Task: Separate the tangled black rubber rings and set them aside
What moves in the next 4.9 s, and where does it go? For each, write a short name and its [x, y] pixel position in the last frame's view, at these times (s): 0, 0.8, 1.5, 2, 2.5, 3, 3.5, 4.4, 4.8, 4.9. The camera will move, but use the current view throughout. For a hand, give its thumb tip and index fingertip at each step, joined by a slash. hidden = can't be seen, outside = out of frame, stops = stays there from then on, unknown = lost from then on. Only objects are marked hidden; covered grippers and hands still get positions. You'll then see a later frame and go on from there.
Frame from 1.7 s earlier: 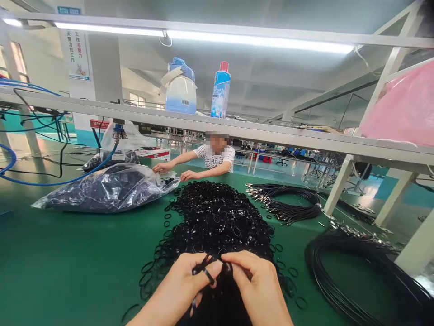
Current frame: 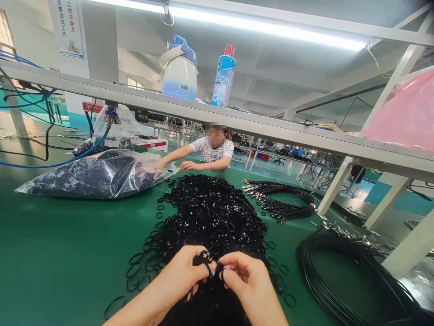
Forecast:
bunch of tangled black rubber rings: [205, 265] [210, 276] [208, 277] [211, 270] [208, 269] [205, 262] stops
left hand: [223, 261]/[210, 273] [226, 285]/[220, 274] [222, 297]/[228, 274] [225, 275]/[228, 274] [224, 263]/[219, 274] [222, 256]/[216, 264] [220, 263]/[218, 271] [224, 265]/[220, 276] stops
right hand: [225, 270]/[218, 266] [229, 266]/[221, 266] [222, 274]/[216, 270] [230, 263]/[226, 265] [229, 264]/[226, 258] [233, 258]/[229, 253] [222, 270]/[220, 261] [233, 267]/[224, 265] [232, 263]/[226, 256] [230, 265]/[222, 256]

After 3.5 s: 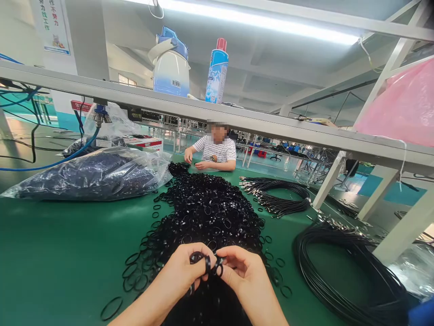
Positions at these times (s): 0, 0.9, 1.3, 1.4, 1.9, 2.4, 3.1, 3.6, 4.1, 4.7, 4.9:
bunch of tangled black rubber rings: [203, 264] [204, 265] [202, 261] [203, 262] [203, 263] [197, 259] [195, 254] [199, 258] [201, 261] [190, 251] [188, 250]
left hand: [216, 259]/[214, 268] [220, 261]/[216, 272] [219, 257]/[215, 267] [219, 260]/[217, 270] [217, 262]/[221, 270] [211, 258]/[212, 266] [209, 255]/[210, 262] [209, 260]/[211, 269] [213, 257]/[213, 269] [207, 239]/[208, 242] [207, 237]/[206, 242]
right hand: [218, 267]/[216, 257] [229, 263]/[220, 262] [228, 259]/[222, 253] [226, 261]/[218, 252] [228, 263]/[218, 259] [232, 263]/[223, 260] [225, 260]/[224, 255] [227, 261]/[224, 260] [216, 274]/[213, 273] [245, 262]/[226, 259] [236, 269]/[220, 272]

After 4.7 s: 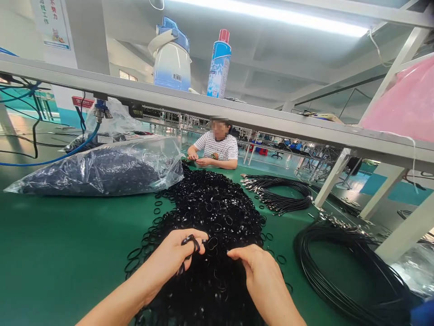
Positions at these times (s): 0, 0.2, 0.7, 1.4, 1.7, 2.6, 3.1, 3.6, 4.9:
bunch of tangled black rubber rings: [191, 247] [189, 246] [191, 256] [201, 267] [196, 264] [199, 266] [204, 256] [202, 256] [204, 261]
left hand: [208, 236]/[209, 238] [208, 234]/[207, 239] [206, 234]/[211, 250] [216, 256]/[214, 272] [211, 253]/[215, 253] [212, 245]/[219, 248] [215, 250]/[217, 239] [211, 247]/[215, 248] [218, 257]/[212, 267]
right hand: [246, 259]/[227, 256] [237, 266]/[221, 269] [223, 262]/[218, 266] [226, 252]/[223, 260] [226, 257]/[225, 258] [208, 273]/[206, 268] [232, 258]/[222, 249] [235, 255]/[226, 252] [239, 253]/[229, 255]

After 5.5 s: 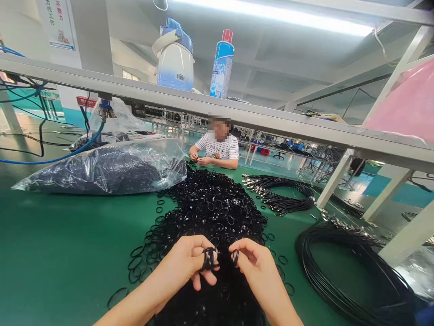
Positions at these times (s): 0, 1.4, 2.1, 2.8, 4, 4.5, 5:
bunch of tangled black rubber rings: [208, 259] [207, 254] [208, 257] [208, 263] [206, 266] [200, 266] [202, 272]
left hand: [220, 255]/[217, 257] [219, 249]/[222, 256] [213, 254]/[216, 253] [209, 264]/[221, 256] [221, 263]/[221, 263] [213, 262]/[222, 261] [220, 273]/[220, 273]
right hand: [235, 253]/[228, 252] [226, 260]/[224, 260] [226, 262]/[222, 257] [215, 274]/[208, 265] [222, 258]/[220, 267] [225, 256]/[220, 254] [227, 258]/[227, 258]

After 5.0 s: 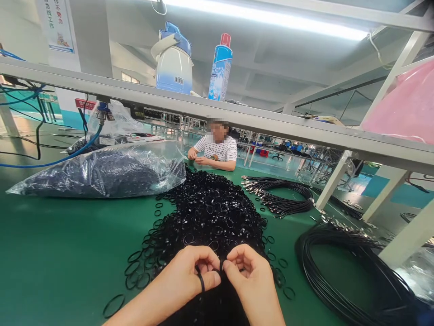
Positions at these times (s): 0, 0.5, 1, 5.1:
left hand: [219, 279]/[220, 278] [217, 267]/[217, 271] [213, 275]/[216, 280] outside/[134, 321]
right hand: [227, 263]/[226, 263] [223, 264]/[219, 272] [229, 270]/[226, 281] outside

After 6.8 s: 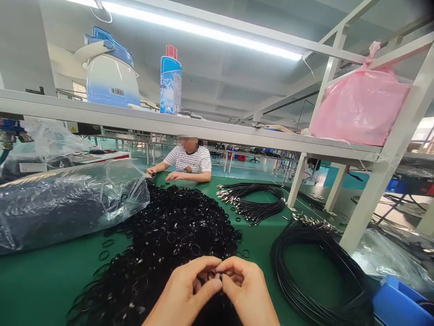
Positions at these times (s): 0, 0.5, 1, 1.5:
black rubber ring: hidden [241, 308] [238, 299] [229, 311]
left hand: [217, 275]/[222, 263] [198, 276]/[201, 278] [175, 245]/[178, 243] [190, 240]/[192, 244]
right hand: [224, 275]/[215, 274] [253, 308]/[241, 307] [247, 296]/[226, 297] [242, 313]/[216, 314]

